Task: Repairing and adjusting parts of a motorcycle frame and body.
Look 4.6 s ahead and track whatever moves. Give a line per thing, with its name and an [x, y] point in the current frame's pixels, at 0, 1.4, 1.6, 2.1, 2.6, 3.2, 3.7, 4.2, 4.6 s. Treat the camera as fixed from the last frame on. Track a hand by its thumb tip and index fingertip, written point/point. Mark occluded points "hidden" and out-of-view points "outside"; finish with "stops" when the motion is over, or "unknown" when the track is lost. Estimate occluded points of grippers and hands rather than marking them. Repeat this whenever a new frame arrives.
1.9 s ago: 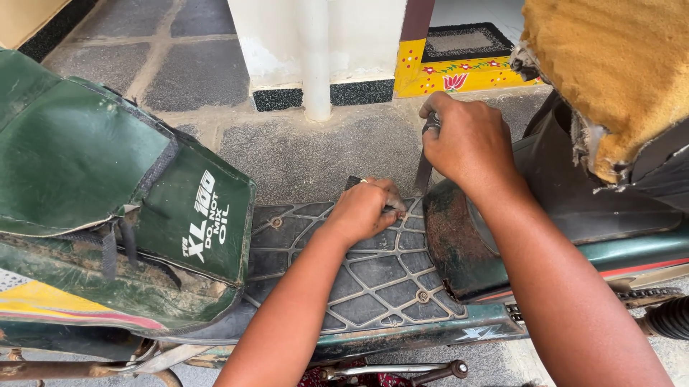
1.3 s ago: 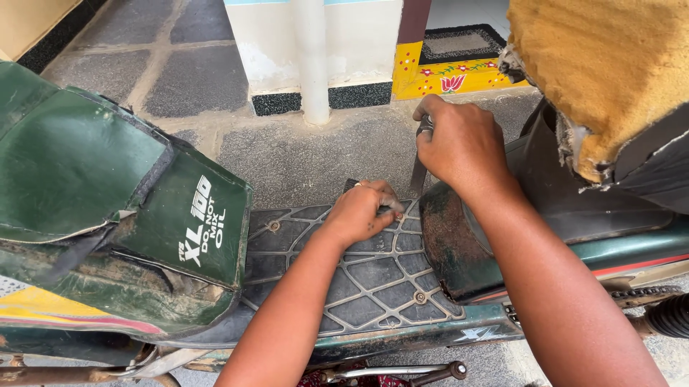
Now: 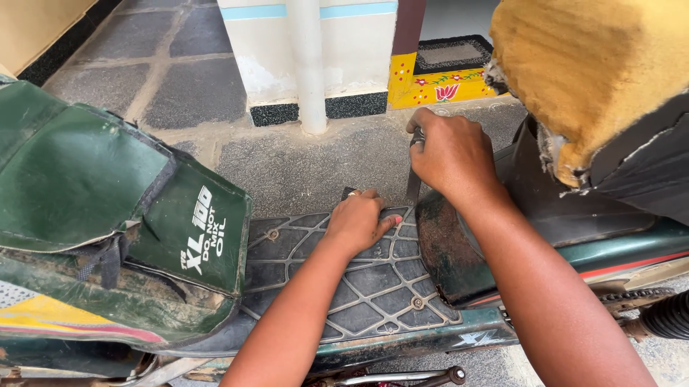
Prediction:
left hand: [398, 222]/[382, 210] [402, 226]/[396, 208] [404, 225]/[398, 208] [401, 226]/[393, 208] [405, 229]/[399, 213] [396, 228]/[390, 219] [397, 229]/[395, 216] stops
right hand: [420, 145]/[414, 129] [425, 153]/[421, 135] [423, 153]/[420, 136] [426, 154]/[422, 137] [424, 156]/[421, 138] stops

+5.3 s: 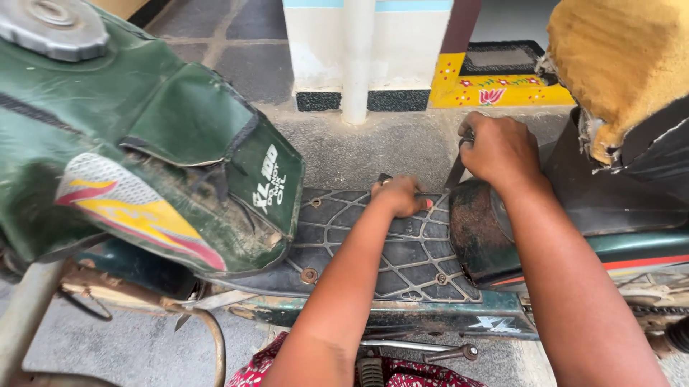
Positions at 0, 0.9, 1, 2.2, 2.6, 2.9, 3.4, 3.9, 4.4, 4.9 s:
flat metal spanner: [460, 162] [473, 284] [571, 370] hidden hidden outside outside outside hidden hidden
small rusty bolt: hidden hidden hidden outside outside outside outside outside [462, 368] [291, 206]
left hand: [431, 206]/[420, 188] [405, 289]/[393, 256] [390, 294]/[384, 267] unknown
right hand: [468, 146]/[466, 130] [511, 280]/[522, 259] [614, 386]/[639, 375] outside outside outside outside outside outside/[486, 370] [333, 210]/[337, 202]

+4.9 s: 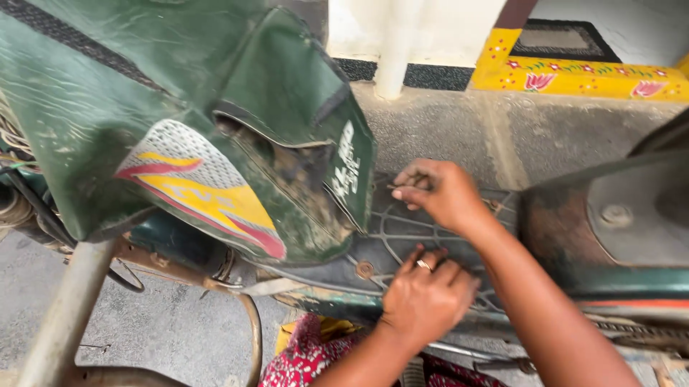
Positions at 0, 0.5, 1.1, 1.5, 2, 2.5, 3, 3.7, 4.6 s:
left hand: [474, 285]/[461, 277] [477, 295]/[459, 293] [482, 309]/[465, 304] [479, 317]/[457, 316] [394, 249]/[378, 262] [394, 251]/[376, 271] stops
right hand: [400, 193]/[405, 185] [376, 180]/[380, 181] [384, 179]/[388, 173] [386, 182]/[388, 174] [380, 182]/[380, 172] [386, 186]/[383, 180] [381, 191]/[376, 178] [382, 192]/[380, 181] [389, 197]/[384, 184]

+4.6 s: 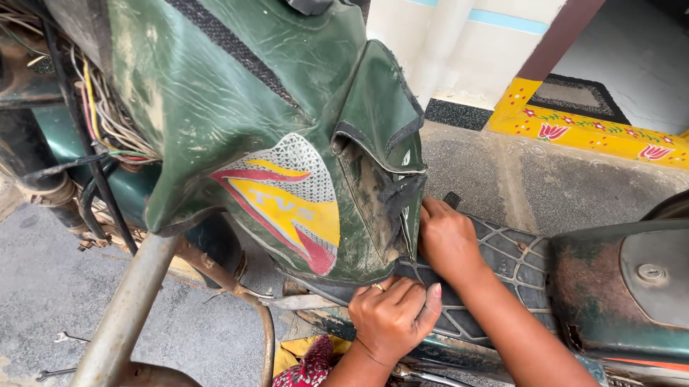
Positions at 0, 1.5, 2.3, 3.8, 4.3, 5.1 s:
left hand: [434, 284]/[415, 304] [434, 280]/[414, 303] [435, 281]/[416, 304] [444, 290]/[430, 300] stops
right hand: [424, 227]/[420, 214] [419, 223]/[421, 211] [423, 226]/[425, 214] [439, 214]/[441, 203] [428, 216]/[429, 204] [428, 217]/[427, 204]

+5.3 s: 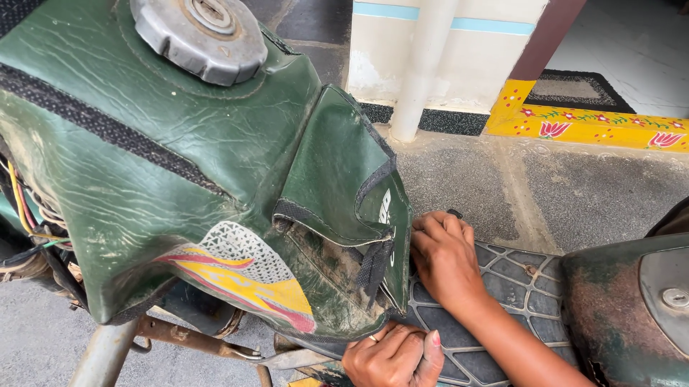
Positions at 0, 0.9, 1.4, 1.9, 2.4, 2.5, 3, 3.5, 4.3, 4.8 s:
left hand: [434, 331]/[420, 344] [434, 335]/[419, 349] [436, 333]/[419, 354] [440, 332]/[423, 355] [442, 334]/[426, 351] [442, 334]/[427, 351] [445, 341]/[433, 355] [439, 330]/[420, 355] [445, 325]/[426, 351] [445, 325]/[427, 347]
right hand: [414, 251]/[408, 233] [419, 254]/[411, 242] [417, 253]/[413, 244] [422, 257]/[415, 244] [423, 258]/[417, 243] [422, 257]/[416, 242] [422, 262]/[417, 250] [421, 258]/[418, 246] [434, 260]/[426, 245] [427, 252]/[423, 249]

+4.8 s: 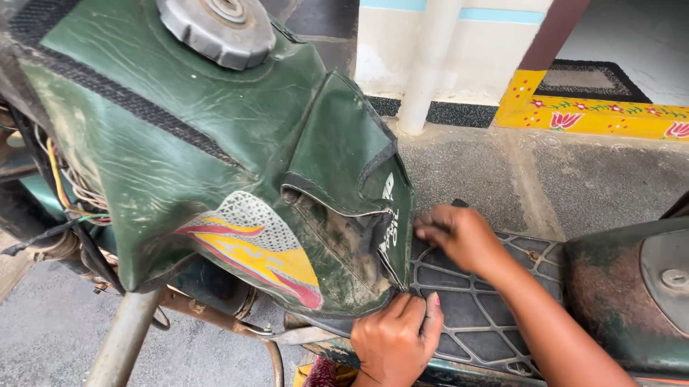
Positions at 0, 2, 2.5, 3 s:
right hand: [424, 231]/[421, 229] [395, 168]/[399, 174] stops

